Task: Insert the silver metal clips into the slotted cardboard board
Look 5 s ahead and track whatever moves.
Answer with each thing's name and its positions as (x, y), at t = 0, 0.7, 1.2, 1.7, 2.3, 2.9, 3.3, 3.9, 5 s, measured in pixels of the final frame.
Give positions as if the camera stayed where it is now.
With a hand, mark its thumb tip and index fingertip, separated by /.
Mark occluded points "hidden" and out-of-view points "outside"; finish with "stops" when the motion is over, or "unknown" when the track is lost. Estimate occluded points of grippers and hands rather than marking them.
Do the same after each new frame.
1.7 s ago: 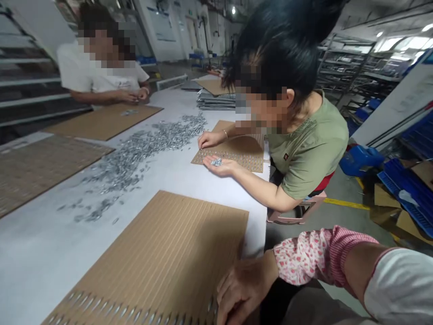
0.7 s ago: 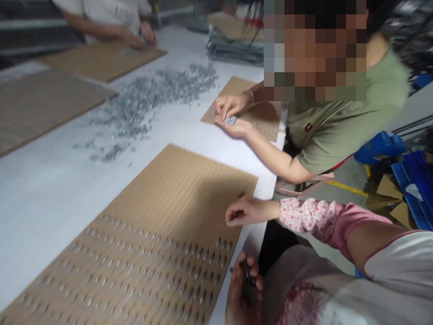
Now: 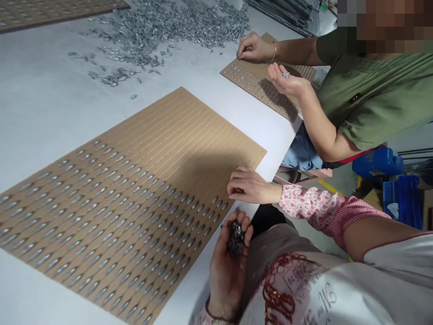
right hand: (227, 198)/(232, 194) (230, 191)/(225, 194) (224, 194)/(229, 194) (230, 218)/(231, 212) (222, 190)/(227, 189) (229, 223)/(229, 219) (217, 194)/(223, 194) (204, 197)/(214, 193) (216, 185)/(221, 186)

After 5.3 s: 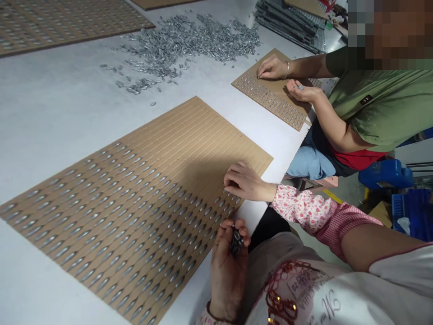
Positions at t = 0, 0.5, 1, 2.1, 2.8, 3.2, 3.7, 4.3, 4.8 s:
handful of silver metal clips: (237, 242) (233, 240) (233, 248) (233, 243) (230, 243) (228, 242) (229, 242) (230, 242) (231, 246)
left hand: (230, 226)/(231, 225) (223, 226)/(226, 217) (230, 231)/(232, 228) (228, 227)/(229, 223) (224, 224)/(227, 228) (223, 225)/(225, 220) (223, 227)/(225, 219) (225, 228)/(226, 225) (228, 230)/(227, 225)
right hand: (224, 189)/(228, 188) (227, 231)/(228, 224) (211, 198)/(215, 196) (217, 186)/(222, 186) (228, 223)/(228, 218) (212, 195)/(209, 190) (203, 192)/(208, 191) (206, 192)/(207, 190) (204, 194)/(208, 195)

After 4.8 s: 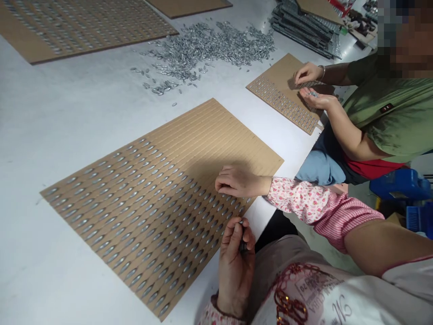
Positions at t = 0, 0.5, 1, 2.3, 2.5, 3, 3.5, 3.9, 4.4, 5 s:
handful of silver metal clips: (242, 242) (240, 239) (243, 239) (235, 233) (237, 240) (236, 240) (238, 237) (236, 235) (237, 235) (231, 236)
left hand: (240, 226)/(238, 222) (236, 223)/(232, 223) (239, 222)/(239, 219) (230, 219)/(233, 211) (233, 222)/(234, 220) (233, 223)/(231, 217) (230, 217)/(235, 215) (233, 222)/(233, 213) (233, 219)/(229, 214) (225, 218)/(225, 212)
right hand: (217, 191)/(221, 193) (236, 219)/(233, 213) (230, 179)/(228, 182) (223, 198)/(225, 196) (216, 188)/(218, 187) (214, 186)/(218, 188) (232, 221)/(233, 216) (222, 178)/(226, 178) (223, 186)/(227, 186) (215, 182)/(216, 182)

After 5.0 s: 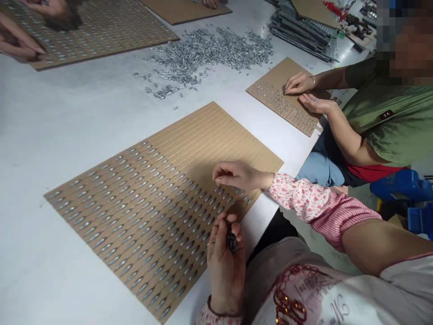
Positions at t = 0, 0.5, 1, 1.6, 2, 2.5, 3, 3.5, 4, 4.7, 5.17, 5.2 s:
handful of silver metal clips: (231, 237) (234, 239) (231, 237) (236, 237) (235, 234) (230, 234) (231, 234) (228, 235) (227, 233) (227, 234) (218, 232) (219, 232)
left hand: (226, 220)/(225, 214) (230, 223)/(227, 214) (224, 218)/(220, 218) (231, 218)/(231, 215) (229, 217)/(225, 213) (223, 220)/(223, 208) (226, 218)/(225, 211) (217, 212)/(221, 212) (221, 222)/(221, 210) (222, 215)/(219, 212) (208, 217)/(210, 208) (209, 217)/(211, 207)
right hand: (215, 184)/(216, 184) (209, 185)/(213, 188) (227, 221)/(225, 217) (218, 178)/(221, 180) (219, 183)/(222, 183) (212, 182)/(214, 183) (208, 181)/(211, 180) (223, 213)/(221, 210) (214, 175)/(215, 176) (224, 216)/(225, 210) (213, 193)/(207, 194) (212, 188)/(206, 188)

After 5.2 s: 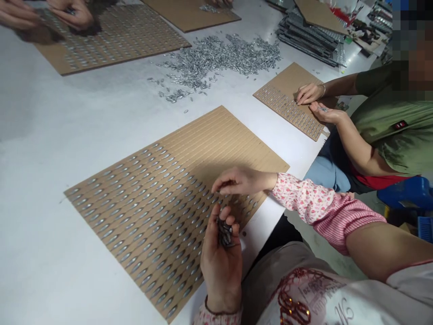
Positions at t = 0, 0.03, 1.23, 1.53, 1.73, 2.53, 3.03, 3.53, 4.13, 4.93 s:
left hand: (216, 218)/(218, 209) (217, 218)/(218, 209) (219, 215)/(220, 213) (223, 221)/(225, 212) (226, 219)/(227, 216) (215, 215)/(212, 209) (218, 220)/(217, 208) (217, 216)/(216, 214) (218, 217)/(217, 212) (209, 210)/(216, 211)
right hand: (221, 195)/(215, 195) (220, 190)/(214, 190) (225, 216)/(222, 213) (219, 172)/(217, 174) (218, 173)/(218, 176) (218, 205)/(218, 204) (206, 177)/(207, 179) (206, 181)/(209, 181) (215, 166)/(214, 169) (220, 215)/(216, 213)

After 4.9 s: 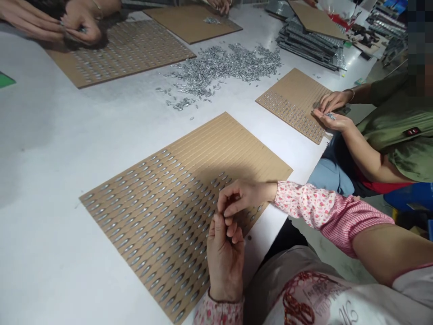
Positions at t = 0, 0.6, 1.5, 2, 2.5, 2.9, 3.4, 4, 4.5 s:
handful of silver metal clips: (228, 235) (226, 231) (230, 230) (231, 231) (231, 228) (224, 230) (213, 219) (214, 223) (224, 220)
left hand: (216, 214)/(222, 214) (219, 224)/(219, 211) (220, 219)/(222, 208) (227, 222)/(225, 210) (227, 219)/(224, 213) (218, 214)/(214, 215) (204, 207)/(206, 205) (205, 207)/(206, 210) (219, 208)/(219, 200)
right hand: (227, 219)/(222, 217) (209, 177)/(210, 180) (225, 221)/(225, 217) (216, 171)/(220, 172) (216, 169)/(218, 170) (218, 214)/(217, 211) (205, 173)/(203, 176) (206, 194)/(205, 190) (210, 166)/(210, 169)

